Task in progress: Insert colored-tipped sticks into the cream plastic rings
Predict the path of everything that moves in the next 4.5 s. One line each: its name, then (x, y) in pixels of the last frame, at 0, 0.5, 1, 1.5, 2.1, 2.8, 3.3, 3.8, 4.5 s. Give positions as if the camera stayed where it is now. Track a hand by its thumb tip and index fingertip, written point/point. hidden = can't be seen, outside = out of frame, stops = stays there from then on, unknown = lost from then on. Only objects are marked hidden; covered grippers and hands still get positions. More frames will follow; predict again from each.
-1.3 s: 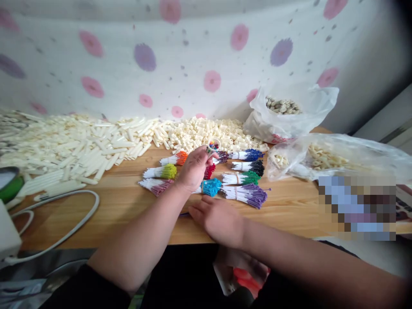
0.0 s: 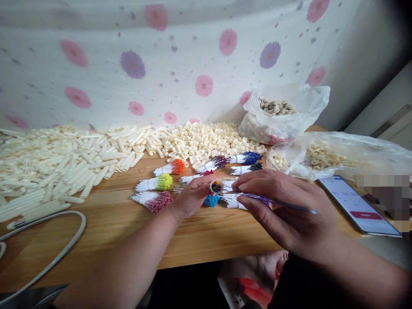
cream plastic tube with ring and colored-tipped sticks: (214, 187) (218, 188) (214, 186) (215, 191) (215, 192) (214, 192) (214, 191) (213, 184) (200, 176)
blue tweezers: (277, 203) (276, 204) (275, 204) (273, 211) (274, 215) (276, 216) (278, 218) (297, 218) (211, 233)
left hand: (214, 187)/(218, 192) (215, 185)/(216, 193) (215, 186)/(217, 191) (218, 190)/(217, 196) (219, 191)/(215, 198) (219, 191)/(216, 198) (220, 190)/(216, 199) (213, 183)/(216, 192) (218, 185)/(211, 188)
right hand: (246, 201)/(238, 201) (247, 200)/(239, 200) (246, 203)/(240, 200) (245, 207)/(238, 205) (244, 210)/(238, 210) (246, 209)/(239, 209) (247, 212)/(239, 210) (257, 207)/(252, 204) (227, 229)/(225, 232)

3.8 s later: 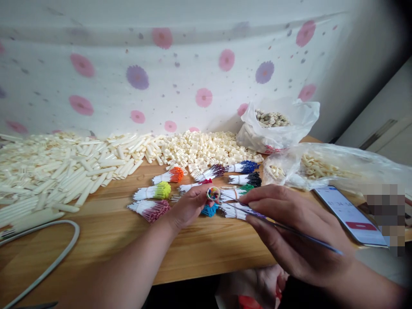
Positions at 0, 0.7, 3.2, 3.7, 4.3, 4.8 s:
cream plastic tube with ring and colored-tipped sticks: (212, 194) (199, 185) (205, 188) (208, 198) (201, 185) (207, 194)
blue tweezers: (290, 229) (209, 244) (216, 243) stops
small cream plastic insert: hidden hidden hidden (229, 203) (220, 187) (220, 186)
left hand: (212, 193)/(215, 202) (217, 194)/(210, 198) (218, 193)/(211, 200) (227, 203)/(228, 200) (218, 190)/(215, 191) (214, 190)/(215, 189)
right hand: (254, 218)/(249, 215) (225, 240)/(223, 244) (284, 167)/(285, 168) (232, 207)/(229, 207) (231, 183)/(224, 183) (239, 194)/(226, 190)

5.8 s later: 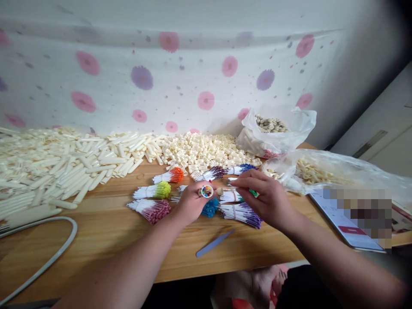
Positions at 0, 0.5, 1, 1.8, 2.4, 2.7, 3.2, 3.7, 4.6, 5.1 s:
cream plastic tube with ring and colored-tipped sticks: (205, 191) (204, 194) (207, 198) (208, 197) (209, 199) (210, 198) (208, 193) (214, 204) (217, 203) (222, 194)
small cream plastic insert: (230, 180) (221, 193) (221, 194) (225, 195) (227, 198) (226, 197) (226, 197) (226, 194) (226, 208) hidden
left hand: (217, 193)/(216, 193) (219, 193)/(216, 194) (219, 195)/(216, 198) (221, 197)/(219, 200) (223, 200)/(220, 203) (224, 200)/(221, 203) (225, 202)/(222, 206) (220, 200)/(221, 201) (214, 199)/(219, 202) (224, 205)/(219, 202)
right hand: (240, 189)/(231, 186) (228, 193)/(225, 195) (225, 189)/(229, 199) (226, 196)/(231, 202) (230, 200)/(234, 204) (230, 199)/(231, 202) (232, 200)/(230, 203) (233, 195)/(233, 199) (233, 212)/(229, 213) (237, 187)/(241, 192)

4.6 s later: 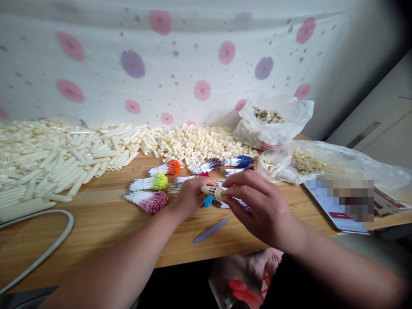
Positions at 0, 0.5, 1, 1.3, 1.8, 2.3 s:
cream plastic tube with ring and colored-tipped sticks: (213, 191) (218, 184) (222, 178) (219, 176) (223, 181) (286, 104)
left hand: (210, 189)/(215, 191) (220, 194)/(215, 191) (225, 189)/(222, 195) (221, 186)/(221, 194) (224, 193)/(222, 196) (207, 175)/(208, 176)
right hand: (228, 199)/(224, 200) (233, 175)/(236, 180) (226, 177)/(232, 166) (227, 179)/(228, 159) (238, 171)/(239, 172) (296, 100)/(297, 103)

